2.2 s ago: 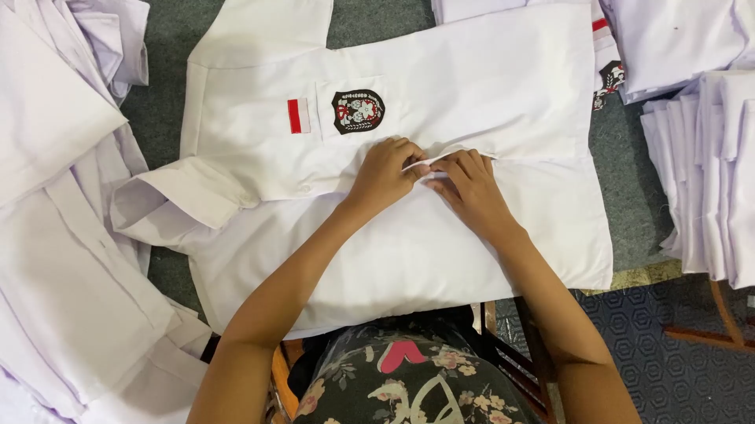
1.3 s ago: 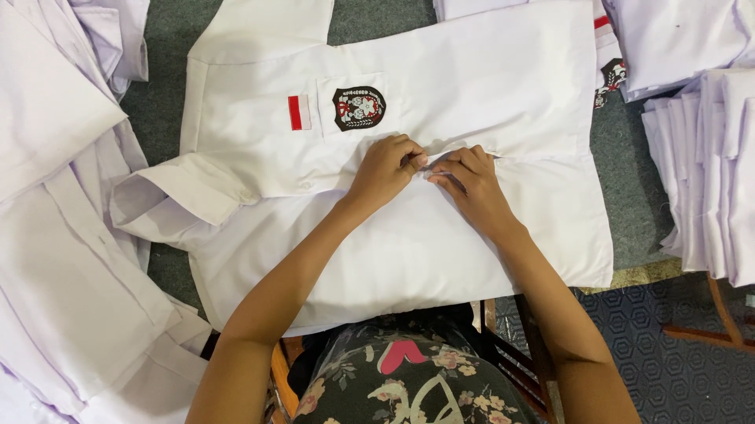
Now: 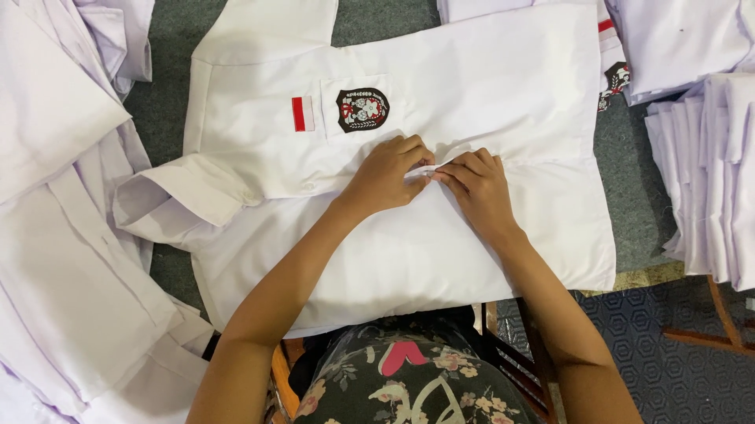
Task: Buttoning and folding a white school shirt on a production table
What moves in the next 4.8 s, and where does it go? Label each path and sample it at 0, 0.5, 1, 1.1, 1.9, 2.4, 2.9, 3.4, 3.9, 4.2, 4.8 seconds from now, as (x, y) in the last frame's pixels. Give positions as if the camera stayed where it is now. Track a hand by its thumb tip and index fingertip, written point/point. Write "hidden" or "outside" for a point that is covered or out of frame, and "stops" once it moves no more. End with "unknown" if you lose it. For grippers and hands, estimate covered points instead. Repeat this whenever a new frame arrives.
left hand: (426, 181)/(430, 166) (427, 180)/(427, 167) (426, 180)/(427, 167) (426, 180)/(427, 168) (425, 178)/(424, 173) (423, 177)/(419, 171) (421, 176)/(417, 173) (422, 174)/(416, 174) (424, 174)/(416, 170) (424, 176)/(417, 170) (424, 174)/(420, 165)

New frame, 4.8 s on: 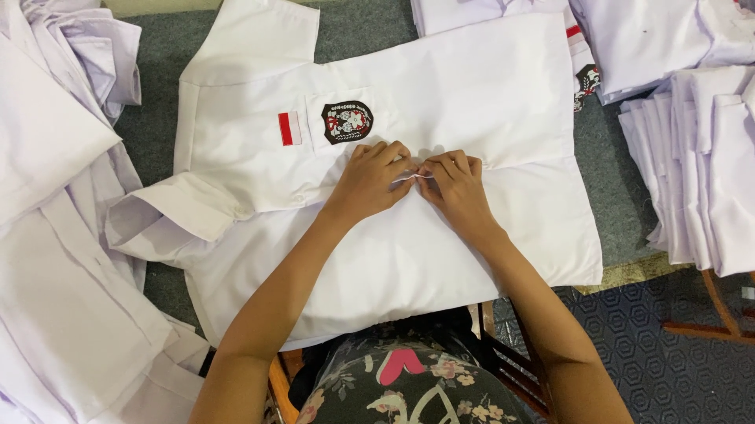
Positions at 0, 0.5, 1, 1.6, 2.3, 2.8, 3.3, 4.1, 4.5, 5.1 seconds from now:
left hand: (410, 181)/(406, 173) (411, 182)/(406, 177) (411, 183)/(407, 179) (410, 185)/(407, 182) (408, 184)/(403, 182) (410, 185)/(405, 175) (404, 189)/(401, 186) (407, 183)/(395, 185) (407, 194)/(408, 172) (408, 179)/(428, 150)
right hand: (419, 177)/(422, 174) (419, 178)/(423, 176) (420, 178)/(423, 175) (423, 179)/(423, 179) (429, 192)/(423, 188) (423, 180)/(423, 174) (414, 181)/(419, 177) (417, 180)/(419, 174) (447, 180)/(444, 175) (443, 173)/(430, 157)

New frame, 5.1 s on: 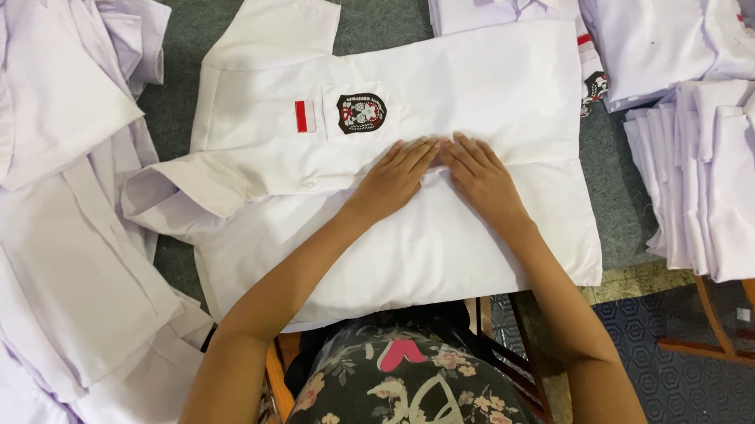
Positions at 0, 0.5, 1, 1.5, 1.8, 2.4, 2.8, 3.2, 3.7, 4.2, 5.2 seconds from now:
left hand: (416, 174)/(437, 147) (363, 200)/(361, 161) (276, 201)/(287, 178) (210, 188)/(173, 193) (216, 182)/(210, 198) (202, 184)/(195, 187) (208, 187)/(193, 189) (268, 195)/(250, 178) (356, 250)/(351, 201) (374, 271)/(378, 226) (330, 246)/(330, 210)
right hand: (450, 170)/(439, 153) (471, 170)/(460, 146) (566, 149)/(566, 127) (584, 137)/(585, 153) (578, 125)/(585, 158) (574, 124)/(590, 160) (573, 126)/(586, 155) (508, 152)/(517, 133) (381, 255)/(367, 215) (424, 290)/(400, 269) (443, 247)/(429, 217)

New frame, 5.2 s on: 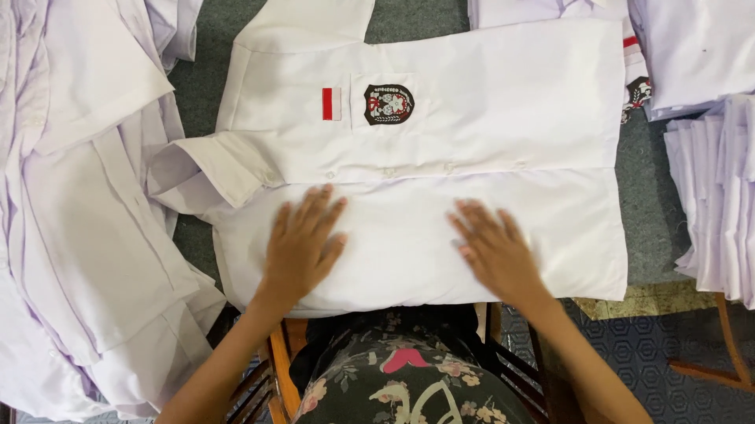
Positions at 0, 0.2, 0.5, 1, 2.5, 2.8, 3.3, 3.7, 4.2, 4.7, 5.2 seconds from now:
white school shirt with crest and flag patch: (403, 171) (403, 171) (403, 171) (402, 175) (397, 176) (393, 175) stops
left hand: (344, 236)/(346, 200) (315, 227)/(311, 192) (291, 234)/(285, 198) (229, 252)/(215, 238) (284, 221)/(237, 177) (437, 211)/(453, 189) (498, 167)/(491, 165) (496, 157)/(486, 168) (500, 173)/(498, 161) (497, 158)/(496, 163) (498, 156)/(497, 161)
right hand: (458, 247)/(446, 215) (505, 223)/(500, 191) (559, 206)/(567, 174) (614, 205)/(622, 195) (562, 193)/(560, 185) (501, 190)/(498, 179) (518, 180)/(517, 173) (513, 174)/(512, 169) (501, 173)/(505, 173) stops

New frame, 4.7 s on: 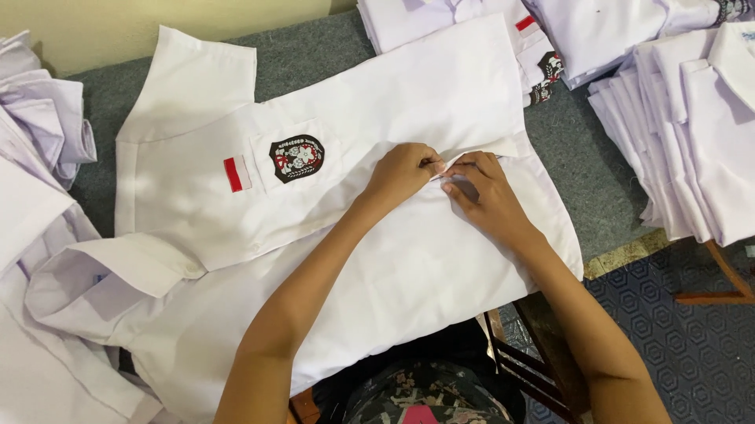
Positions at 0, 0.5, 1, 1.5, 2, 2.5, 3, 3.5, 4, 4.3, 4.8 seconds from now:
left hand: (438, 170)/(439, 173) (438, 168)/(440, 172) (437, 171)/(440, 174) (438, 174)/(440, 172) (436, 179)/(441, 176) (438, 183)/(440, 178) (434, 183)/(425, 190) (431, 187)/(431, 186) (428, 182)/(420, 187) (428, 181)/(417, 186) (423, 181)/(424, 180)

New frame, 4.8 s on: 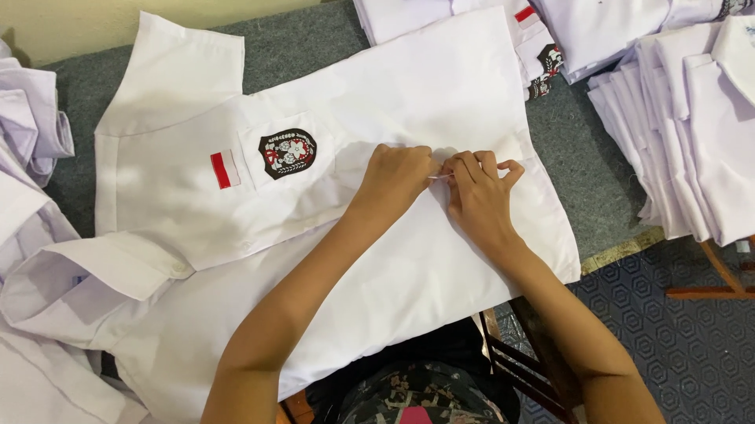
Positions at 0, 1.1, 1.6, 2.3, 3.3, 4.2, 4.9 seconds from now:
left hand: (420, 178)/(421, 177) (420, 184)/(426, 181) (419, 182)/(422, 181) (388, 195)/(397, 185) (403, 199)/(412, 192) (409, 201)/(414, 197) (409, 201)/(414, 195)
right hand: (453, 172)/(446, 176) (460, 183)/(454, 181) (516, 154)/(514, 142) (517, 158)/(541, 130) (526, 152)/(532, 135) (521, 153)/(531, 144) (501, 153)/(503, 153)

